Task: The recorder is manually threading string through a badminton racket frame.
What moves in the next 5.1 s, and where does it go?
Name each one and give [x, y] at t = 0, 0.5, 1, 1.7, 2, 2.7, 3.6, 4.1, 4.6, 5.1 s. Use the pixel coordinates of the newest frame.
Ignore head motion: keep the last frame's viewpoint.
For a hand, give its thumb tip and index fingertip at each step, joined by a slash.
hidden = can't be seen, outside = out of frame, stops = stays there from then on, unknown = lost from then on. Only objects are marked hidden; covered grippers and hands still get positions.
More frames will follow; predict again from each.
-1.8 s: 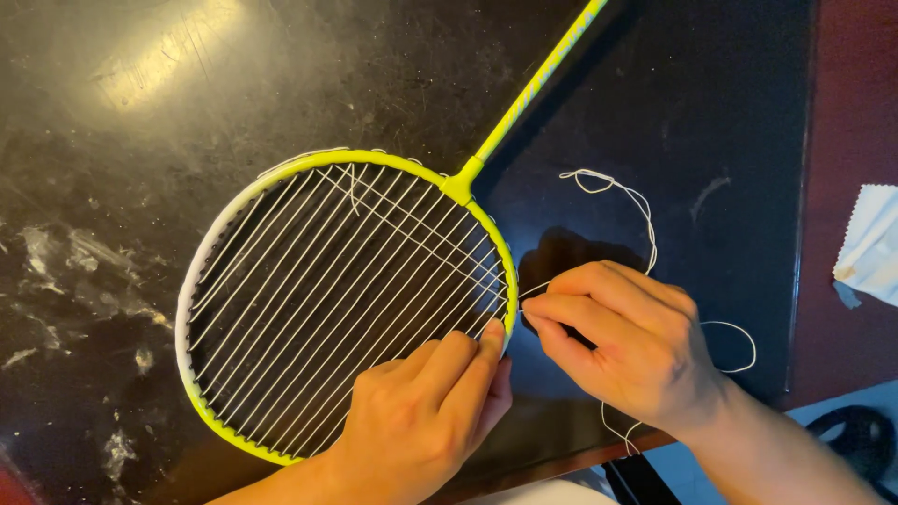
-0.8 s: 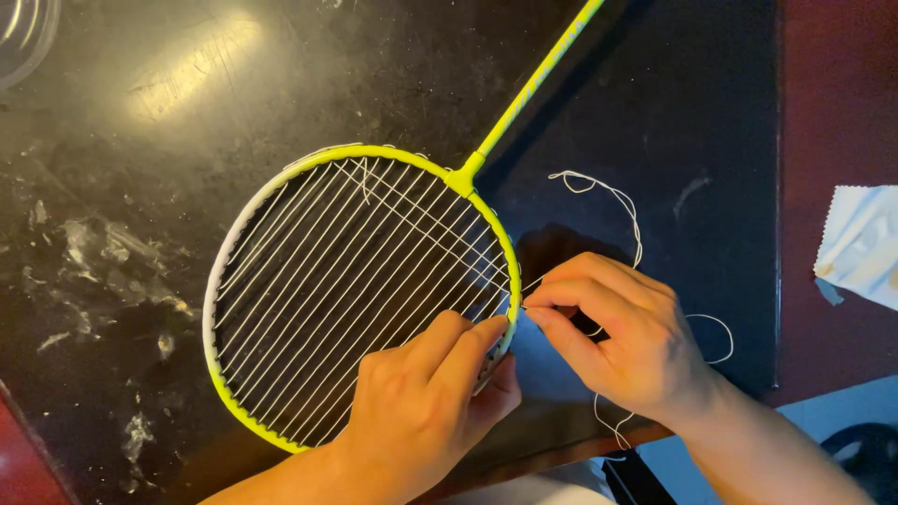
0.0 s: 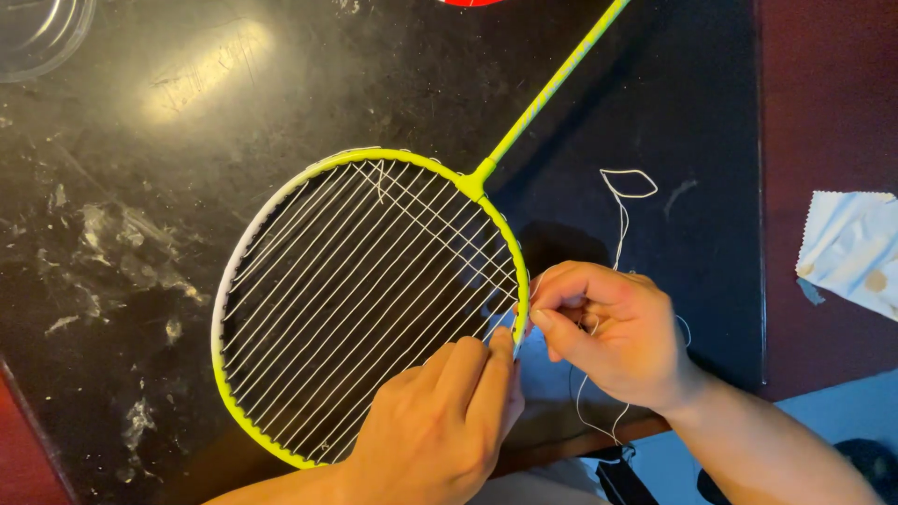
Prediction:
left hand: [508, 373]/[501, 327] [502, 362]/[500, 327] [506, 366]/[502, 324] [507, 367]/[501, 324] [507, 367]/[502, 326] [503, 361]/[501, 322] [512, 362]/[507, 322] [495, 349]/[493, 323] [510, 340]/[491, 340] [510, 342]/[505, 327]
right hand: [543, 318]/[540, 312] [542, 315]/[537, 308] [549, 316]/[538, 304] [542, 315]/[538, 311] [541, 316]/[538, 313] [544, 317]/[537, 313] [541, 314]/[528, 304] [542, 314]/[525, 299] [539, 315]/[527, 306] [541, 311]/[534, 311]

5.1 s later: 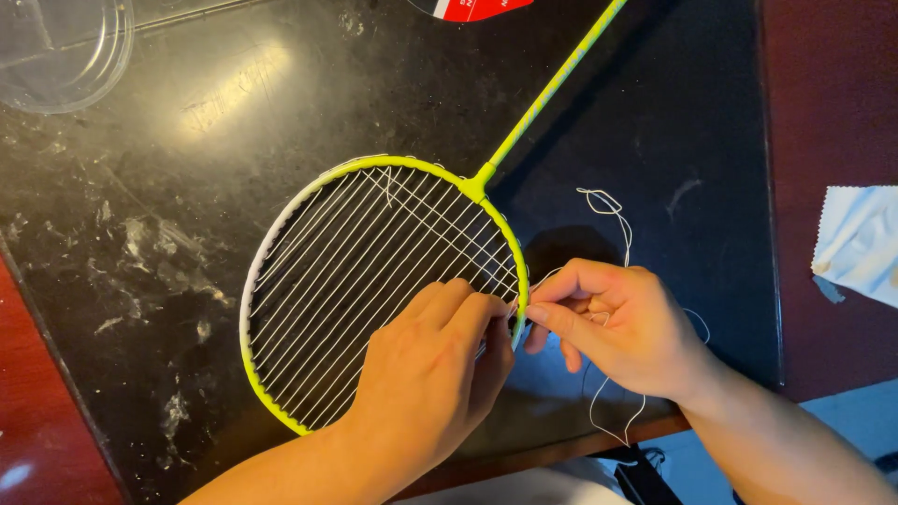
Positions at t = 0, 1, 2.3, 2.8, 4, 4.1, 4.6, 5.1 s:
yellow and white badminton racket: [406, 272] [401, 273] [385, 281] [385, 266] [389, 259] [389, 259] [395, 264] [396, 266]
white racket string: [629, 261] [624, 260] [620, 251] [544, 314] [543, 299] [543, 310] [529, 300] [560, 305]
left hand: [503, 340]/[497, 325] [494, 329]/[502, 306] [461, 298]/[453, 290] [459, 307]/[444, 292] [456, 298]/[448, 277] [457, 297]/[447, 276] [487, 329]/[477, 302] [482, 327]/[465, 322]
right hand: [540, 312]/[534, 312] [537, 311]/[531, 310] [490, 317]/[479, 283] [501, 270]/[490, 251] [519, 261]/[518, 250] [529, 291]/[530, 272] [538, 312]/[540, 294] [578, 326]/[585, 308]

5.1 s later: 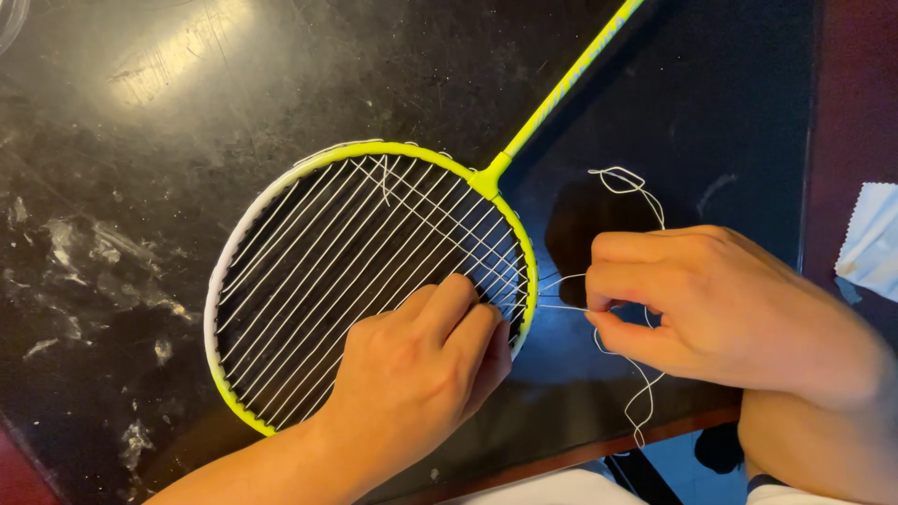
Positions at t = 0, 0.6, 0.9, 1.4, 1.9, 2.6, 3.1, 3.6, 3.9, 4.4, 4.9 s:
white racket string: [578, 307] [587, 294] [588, 285] [592, 313] [536, 296] [540, 297] [539, 297] [538, 299] [561, 340] [505, 293] [531, 295]
left hand: [498, 338]/[482, 335] [495, 345]/[476, 340] [495, 341]/[479, 334] [495, 342]/[475, 338] [494, 332]/[484, 325] [501, 343]/[515, 305] [503, 333]/[513, 303] [505, 324]/[496, 306] [495, 325]/[490, 302] [474, 304]/[476, 281] [489, 338]/[484, 320]
right hand: [598, 332]/[606, 312] [603, 308]/[618, 289] [600, 300]/[612, 281] [548, 316]/[545, 297] [544, 313]/[546, 288] [547, 313]/[550, 289] [546, 312]/[549, 289] [547, 315]/[549, 290] [550, 328]/[548, 294] [521, 309]/[517, 291] [548, 306]/[557, 298]

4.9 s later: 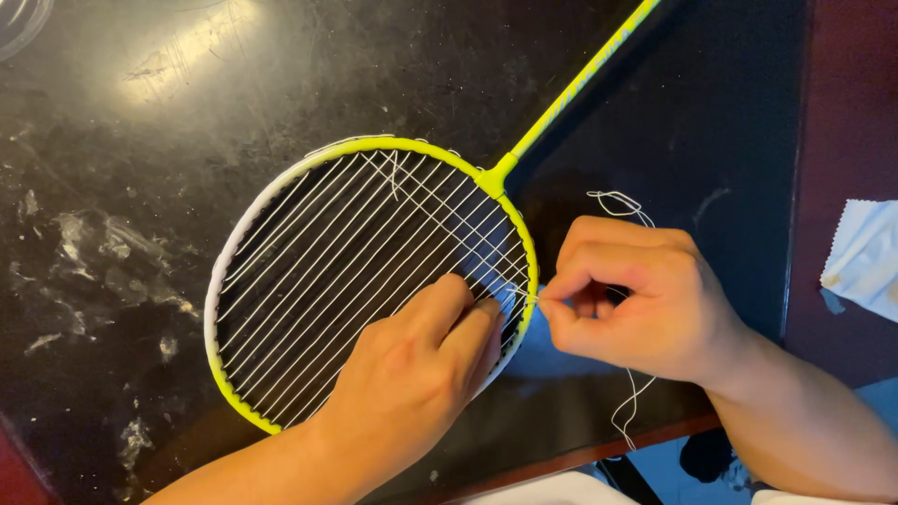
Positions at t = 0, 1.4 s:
left hand: [492, 337]/[488, 319] [482, 335]/[504, 294]
right hand: [550, 307]/[560, 299] [532, 316]/[553, 321]

